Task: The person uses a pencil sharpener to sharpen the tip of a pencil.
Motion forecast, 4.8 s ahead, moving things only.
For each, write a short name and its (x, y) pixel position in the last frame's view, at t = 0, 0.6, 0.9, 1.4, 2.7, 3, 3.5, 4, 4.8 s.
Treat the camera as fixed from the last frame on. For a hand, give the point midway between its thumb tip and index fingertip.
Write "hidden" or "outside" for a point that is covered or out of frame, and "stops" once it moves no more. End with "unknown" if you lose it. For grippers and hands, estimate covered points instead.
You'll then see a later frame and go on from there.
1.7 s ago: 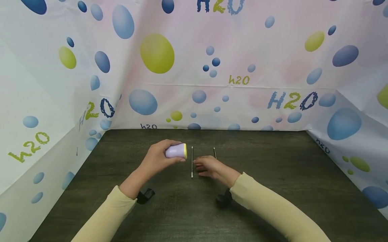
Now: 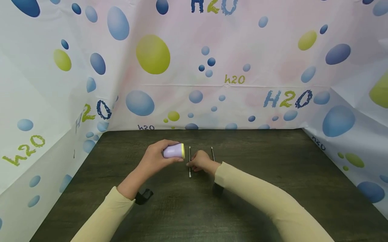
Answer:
black pencil with white eraser: (190, 162) (191, 162) (191, 161) (192, 160) (192, 160) (194, 160) (197, 163) (203, 164) (214, 163)
right hand: (188, 165) (189, 165) (190, 164) (191, 162) (191, 161) (192, 163) (195, 166) (201, 167) (213, 166)

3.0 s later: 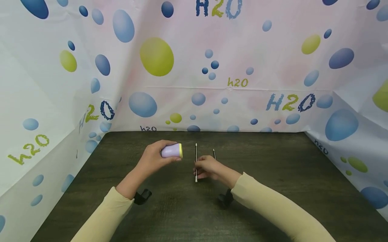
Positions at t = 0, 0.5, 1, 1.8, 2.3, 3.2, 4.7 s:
purple pencil sharpener with yellow cap: (172, 151) (172, 151) (172, 151) (176, 153) (180, 155) (194, 163) (195, 161)
black pencil with white eraser: (196, 162) (199, 165) (205, 166) (217, 165) (219, 163) (221, 163) (221, 160)
left hand: (177, 152) (176, 152) (177, 152) (181, 154) (185, 156) (199, 164) (200, 161)
right hand: (194, 165) (197, 167) (203, 169) (215, 168) (219, 165) (217, 162) (217, 160)

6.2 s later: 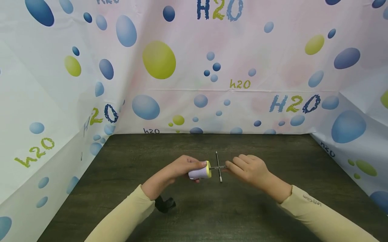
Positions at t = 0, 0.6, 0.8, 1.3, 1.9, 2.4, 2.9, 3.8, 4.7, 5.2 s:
right hand: (225, 166) (223, 173) (224, 177) (223, 165) (221, 172) (220, 165) (223, 171) (223, 172) (222, 163) (220, 168)

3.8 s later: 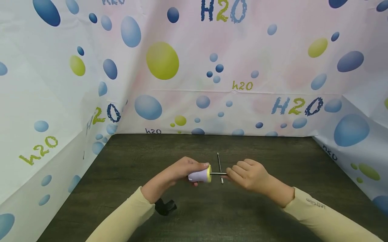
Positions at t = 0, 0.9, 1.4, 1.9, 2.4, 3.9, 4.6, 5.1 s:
purple pencil sharpener with yellow cap: (200, 175) (201, 169) (203, 167) (201, 164) (200, 173) (205, 171) (200, 170) (203, 165)
black pencil with white eraser: (227, 174) (227, 165) (229, 167) (227, 165) (226, 171) (230, 173) (227, 165) (229, 166)
right hand: (226, 173) (224, 164) (222, 169) (223, 167) (223, 175) (227, 176) (224, 165) (224, 172)

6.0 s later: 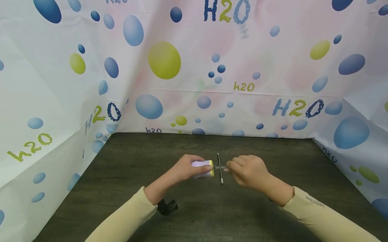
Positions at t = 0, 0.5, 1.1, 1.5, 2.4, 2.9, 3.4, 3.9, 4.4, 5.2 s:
right hand: (225, 168) (226, 174) (224, 167) (227, 177) (226, 169) (222, 168) (225, 163) (228, 177) (224, 164) (223, 174)

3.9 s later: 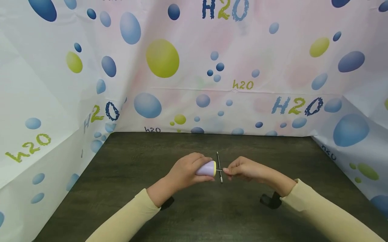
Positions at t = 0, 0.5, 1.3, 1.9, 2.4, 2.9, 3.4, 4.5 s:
purple pencil sharpener with yellow cap: (206, 169) (199, 166) (203, 166) (201, 169) (203, 162) (204, 160) (201, 164) (196, 159)
black pencil with white eraser: (231, 171) (225, 160) (228, 168) (226, 165) (228, 163) (229, 162) (227, 162) (227, 165)
left hand: (212, 171) (205, 164) (209, 168) (207, 166) (210, 164) (211, 163) (207, 162) (201, 162)
right hand: (227, 176) (222, 163) (222, 173) (222, 162) (219, 165) (220, 164) (220, 161) (229, 170)

